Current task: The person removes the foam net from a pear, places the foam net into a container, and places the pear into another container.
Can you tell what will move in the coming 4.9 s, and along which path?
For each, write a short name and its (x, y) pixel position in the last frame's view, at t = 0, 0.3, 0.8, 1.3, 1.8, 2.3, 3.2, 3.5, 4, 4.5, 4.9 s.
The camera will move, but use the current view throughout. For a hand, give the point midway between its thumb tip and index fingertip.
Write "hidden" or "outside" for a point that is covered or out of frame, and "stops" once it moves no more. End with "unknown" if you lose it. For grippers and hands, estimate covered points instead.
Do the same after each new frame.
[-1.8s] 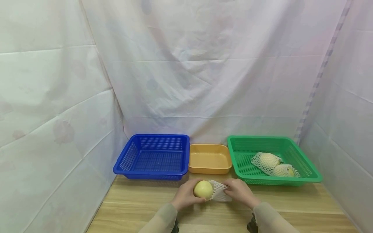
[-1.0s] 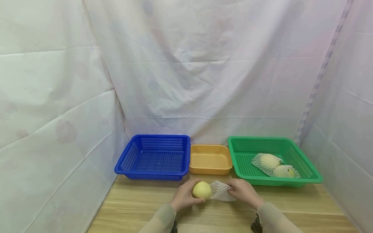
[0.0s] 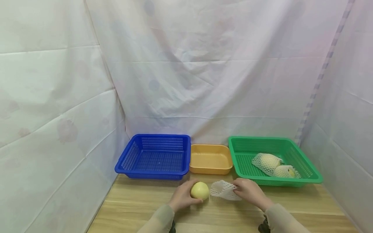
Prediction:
white foam net: (224, 190) (223, 188) (222, 184) (219, 176) (219, 167) (216, 160) (214, 161) (213, 162) (213, 162) (215, 160) (214, 157)
right hand: (233, 191) (232, 189) (231, 184) (227, 176) (226, 167) (225, 163) (223, 163) (223, 166) (220, 165) (222, 159) (220, 156)

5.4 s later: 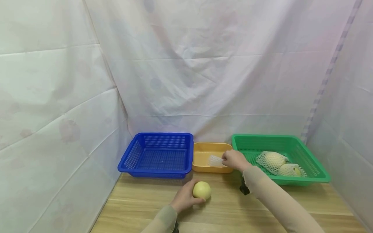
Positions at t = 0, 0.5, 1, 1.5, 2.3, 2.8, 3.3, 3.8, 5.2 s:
white foam net: (217, 161) (218, 160) (218, 154) (217, 153) (216, 158) stops
right hand: (224, 164) (224, 158) (225, 155) (223, 152) (224, 167) (222, 163) (230, 164) (239, 168) (244, 177)

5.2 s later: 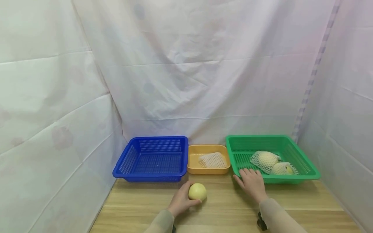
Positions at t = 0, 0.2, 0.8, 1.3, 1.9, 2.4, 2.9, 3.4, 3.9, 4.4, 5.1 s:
yellow pear: (197, 192) (198, 192) (201, 192) (201, 192) (202, 188) (200, 187) (199, 183) (197, 177) (193, 173) (189, 170) (182, 162)
left hand: (199, 194) (199, 194) (202, 195) (202, 192) (203, 189) (201, 187) (200, 184) (197, 179) (194, 173) (190, 171) (183, 163)

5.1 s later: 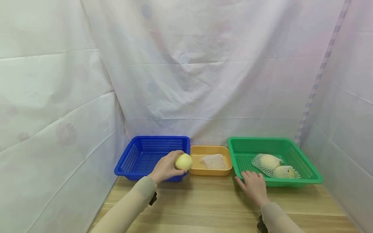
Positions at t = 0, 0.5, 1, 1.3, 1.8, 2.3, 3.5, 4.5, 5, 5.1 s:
yellow pear: (184, 162) (182, 160) (179, 156) (177, 154) (177, 153) (178, 157) (177, 165) stops
left hand: (185, 163) (183, 161) (180, 157) (179, 155) (178, 154) (179, 157) (179, 166) (179, 169) stops

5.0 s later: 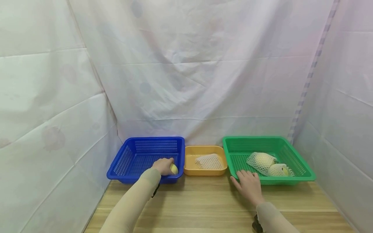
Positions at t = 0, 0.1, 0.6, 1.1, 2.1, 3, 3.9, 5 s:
left hand: (174, 171) (174, 171) (174, 171) (174, 171) (176, 168) (168, 169) (170, 181) (170, 181)

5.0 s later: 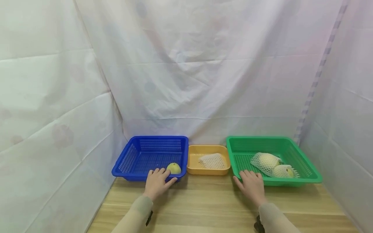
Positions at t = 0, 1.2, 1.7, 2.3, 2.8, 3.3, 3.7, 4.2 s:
right hand: (238, 179) (245, 169) (261, 163) (274, 164) (278, 168) stops

